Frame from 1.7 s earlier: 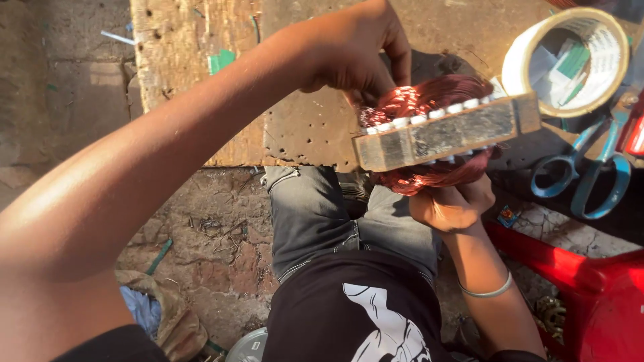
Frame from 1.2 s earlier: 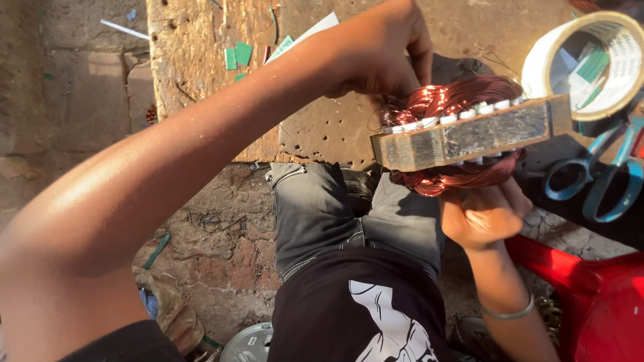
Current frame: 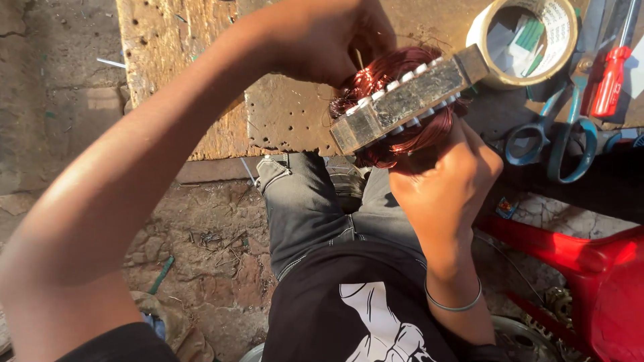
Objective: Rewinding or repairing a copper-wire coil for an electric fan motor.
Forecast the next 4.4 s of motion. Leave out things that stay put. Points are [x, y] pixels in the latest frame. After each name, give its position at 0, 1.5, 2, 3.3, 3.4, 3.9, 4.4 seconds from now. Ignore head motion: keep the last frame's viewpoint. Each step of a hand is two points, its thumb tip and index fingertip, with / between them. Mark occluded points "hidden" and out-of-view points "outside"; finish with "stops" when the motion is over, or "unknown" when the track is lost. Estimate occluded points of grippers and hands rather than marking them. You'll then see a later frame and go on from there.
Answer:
fan motor stator with copper coils: [404, 105] [405, 107] [397, 104] [395, 110] [393, 109] [397, 108] [397, 120]
left hand: [356, 95]/[389, 77] [365, 98]/[389, 85] [364, 108]/[378, 88] [349, 104]/[363, 87] [341, 106]/[352, 86] [344, 103]/[364, 87] [356, 108]/[375, 90]
right hand: [400, 131]/[422, 132] [393, 128]/[414, 118] [388, 145]/[407, 128] [385, 138]/[396, 119] [390, 134]/[401, 117] [384, 139]/[394, 110] [373, 153]/[391, 134]

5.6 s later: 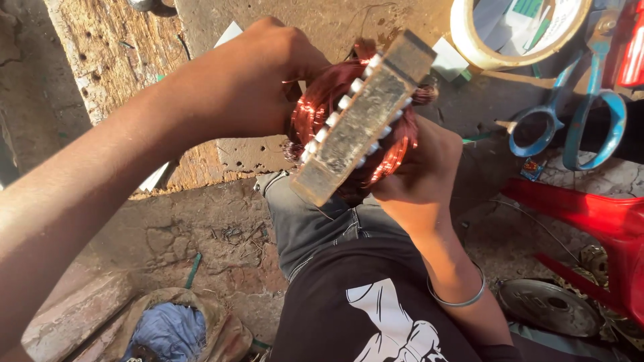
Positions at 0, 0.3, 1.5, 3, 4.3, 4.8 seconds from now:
fan motor stator with copper coils: [362, 119] [366, 122] [348, 125] [377, 118] [375, 123] [371, 118]
left hand: [318, 112]/[327, 95] [320, 115]/[331, 93] [322, 116]/[320, 101] [337, 124]/[360, 93] [326, 101]/[336, 88] [332, 108]/[332, 92]
right hand: [356, 153]/[371, 129] [354, 152]/[364, 118] [365, 154]/[375, 135] [360, 163]/[375, 140] [367, 152]/[386, 137] [386, 159]/[388, 144]

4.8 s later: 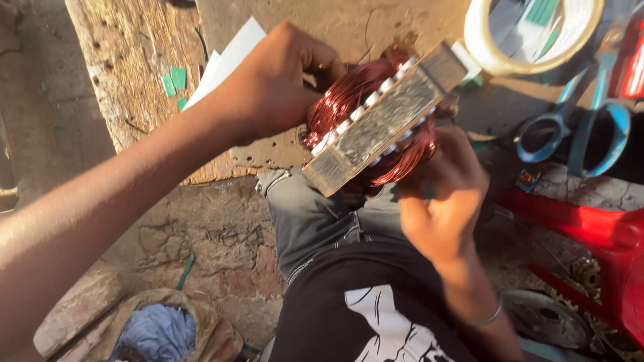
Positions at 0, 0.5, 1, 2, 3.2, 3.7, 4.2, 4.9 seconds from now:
left hand: [342, 110]/[343, 94] [352, 111]/[353, 99] [353, 110]/[355, 93] [354, 106]/[337, 95] [341, 119]/[330, 99] [327, 115]/[328, 97] [324, 109]/[344, 95] [320, 112]/[329, 98]
right hand: [395, 161]/[398, 147] [392, 179]/[401, 164] [383, 164]/[390, 157] [369, 163]/[388, 149] [373, 172]/[387, 159] [361, 158]/[384, 140] [362, 150]/[382, 146] [367, 165]/[382, 152]

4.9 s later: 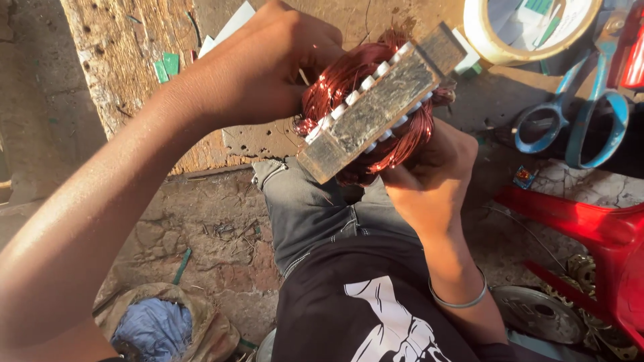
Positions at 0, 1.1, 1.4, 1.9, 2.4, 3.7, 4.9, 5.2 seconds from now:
fan motor stator with copper coils: [378, 105] [386, 112] [381, 115] [387, 116] [384, 109] [384, 114] [372, 107] [375, 108]
left hand: [324, 94]/[333, 78] [342, 97]/[364, 82] [337, 102]/[348, 83] [335, 101]/[352, 85] [331, 91]/[356, 78] [332, 98]/[342, 82] [343, 102]/[370, 85] [337, 116]/[376, 81]
right hand: [371, 149]/[386, 135] [370, 148]/[398, 136] [374, 149]/[390, 136] [372, 155]/[392, 130] [372, 147]/[403, 135] [381, 149]/[395, 134] [386, 159]/[388, 150] [400, 164]/[395, 151]

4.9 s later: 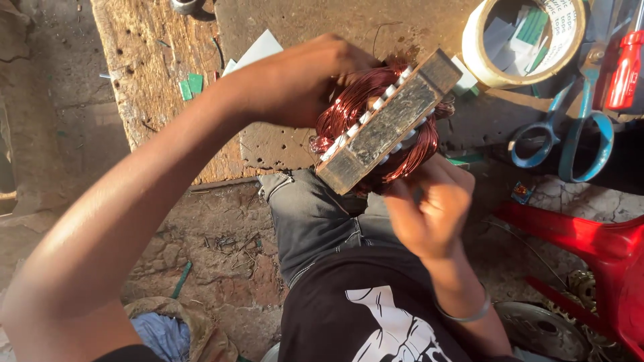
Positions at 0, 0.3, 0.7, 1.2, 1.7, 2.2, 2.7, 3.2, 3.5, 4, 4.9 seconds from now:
fan motor stator with copper coils: [385, 124] [387, 125] [385, 124] [388, 126] [389, 121] [387, 123] [382, 123] [389, 127] [389, 129] [387, 123] [377, 113]
left hand: [358, 118]/[385, 104] [353, 131]/[390, 101] [358, 126]/[387, 96] [356, 131]/[385, 100] [354, 126]/[385, 94] [356, 134]/[394, 104] [342, 107]/[363, 95] [342, 118]/[360, 95] [343, 116]/[352, 98] [351, 111]/[343, 95] [334, 108]/[355, 89]
right hand: [396, 171]/[398, 163] [407, 177]/[403, 165] [383, 211]/[380, 203] [404, 198]/[390, 171] [386, 216]/[371, 175] [394, 180]/[395, 175] [389, 150]/[398, 140] [374, 164]/[387, 139] [375, 161]/[390, 136] [381, 155]/[386, 127] [371, 149]/[389, 134]

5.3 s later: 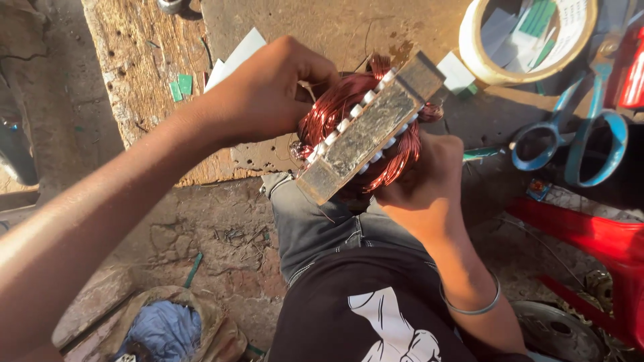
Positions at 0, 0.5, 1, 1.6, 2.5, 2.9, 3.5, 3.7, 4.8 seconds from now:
left hand: [327, 116]/[341, 99] [346, 112]/[333, 112] [334, 117]/[337, 104] [339, 116]/[333, 102] [334, 118]/[337, 104] [341, 115]/[333, 108] [343, 118]/[333, 106] [343, 117]/[333, 109] [353, 114]/[320, 114]
right hand: [366, 160]/[381, 154] [370, 164]/[376, 147] [391, 169]/[384, 156] [384, 168]/[383, 175] [391, 166]/[380, 167] [390, 173]/[379, 169] [382, 175]/[384, 174] [384, 173]/[383, 165] [389, 175]/[381, 171]

